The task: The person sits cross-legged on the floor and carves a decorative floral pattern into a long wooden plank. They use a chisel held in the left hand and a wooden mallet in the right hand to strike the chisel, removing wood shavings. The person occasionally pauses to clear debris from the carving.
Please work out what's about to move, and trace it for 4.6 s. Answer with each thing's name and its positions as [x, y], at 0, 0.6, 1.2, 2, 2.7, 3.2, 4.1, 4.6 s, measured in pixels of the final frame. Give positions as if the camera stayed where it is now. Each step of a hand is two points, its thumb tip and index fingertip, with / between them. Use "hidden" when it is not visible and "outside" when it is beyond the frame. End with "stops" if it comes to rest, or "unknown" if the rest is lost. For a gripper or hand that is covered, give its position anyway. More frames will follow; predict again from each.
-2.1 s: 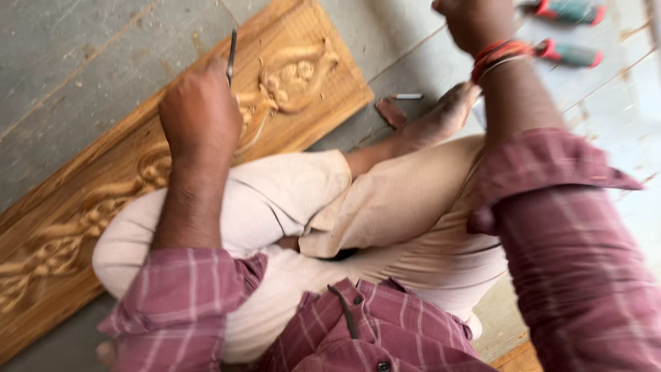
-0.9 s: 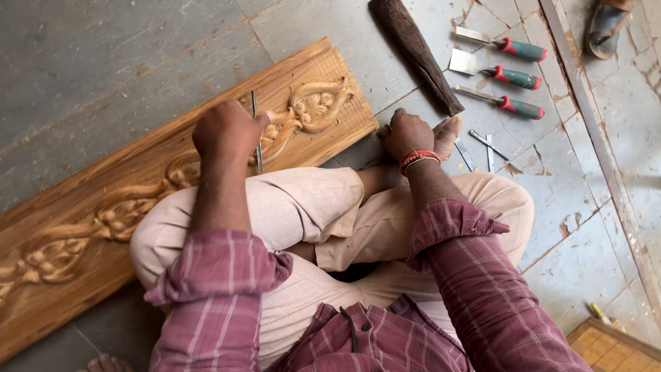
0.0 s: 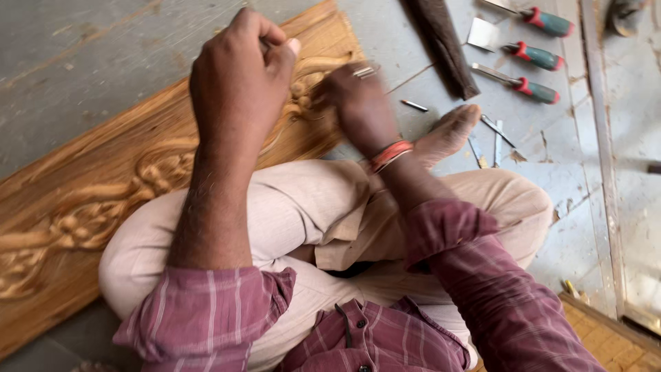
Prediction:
small reddish-brown sandpaper piece: [318, 100] [315, 99] [372, 67] [337, 69] [320, 104] [330, 104] [368, 66] [388, 87]
left hand: [292, 43]/[273, 45] [290, 39]/[275, 43] [290, 45]/[277, 48] [296, 54]/[282, 60] [293, 46]/[275, 54] [293, 49]/[279, 51] [298, 91]/[286, 93] [295, 86]/[284, 85]
right hand: [336, 91]/[323, 92] [338, 82]/[322, 81] [380, 59]/[370, 55] [360, 67]/[351, 68] [343, 91]/[336, 97] [362, 86]/[351, 87] [386, 60]/[371, 64] [384, 82]/[383, 76]

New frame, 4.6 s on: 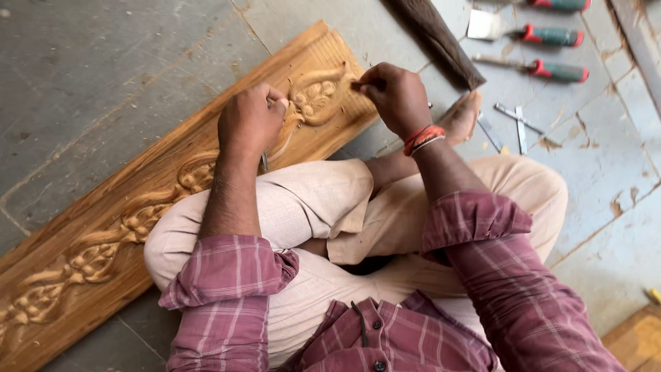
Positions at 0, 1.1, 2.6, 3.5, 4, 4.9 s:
small reddish-brown sandpaper piece: [357, 86] [330, 68] [389, 111] [356, 143] [351, 139] [351, 135]
left hand: [287, 102]/[280, 103] [267, 47]/[259, 43] [325, 103]/[328, 96] [355, 145]/[356, 134] [346, 142]/[340, 145] [352, 144]/[342, 127]
right hand: [365, 84]/[363, 79] [328, 75]/[319, 74] [401, 114]/[390, 106] [372, 147]/[361, 134] [369, 142]/[365, 136] [368, 144]/[364, 131]

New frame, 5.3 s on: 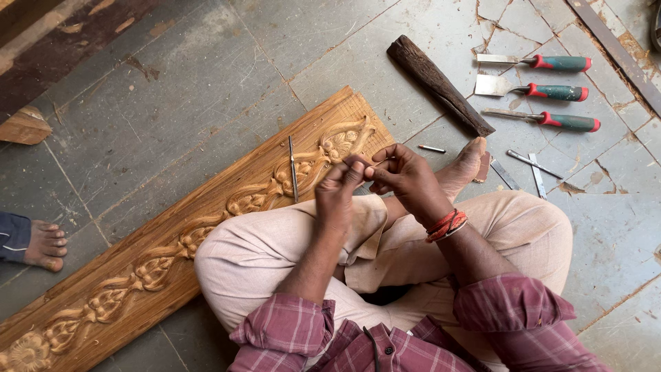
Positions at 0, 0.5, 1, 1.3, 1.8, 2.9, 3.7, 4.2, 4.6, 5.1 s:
small reddish-brown sandpaper piece: [357, 162] [326, 130] [331, 125] [327, 122] [319, 118] hidden hidden hidden hidden [283, 155]
left hand: [355, 162]/[358, 157] [327, 128]/[321, 135] [329, 128]/[331, 123] [327, 121]/[329, 120] [325, 116]/[324, 115] [321, 150]/[324, 147] [363, 133]/[354, 134] [365, 125]/[359, 123] [350, 151]/[342, 148] [282, 155]/[274, 157]
right hand: [375, 164]/[375, 158] [417, 123]/[416, 116] [436, 107]/[430, 103] [437, 106]/[432, 102] [439, 105]/[433, 102] [430, 111]/[426, 105] [430, 108]/[426, 103] [431, 109]/[427, 104] [431, 109]/[428, 105] [436, 109]/[434, 110]

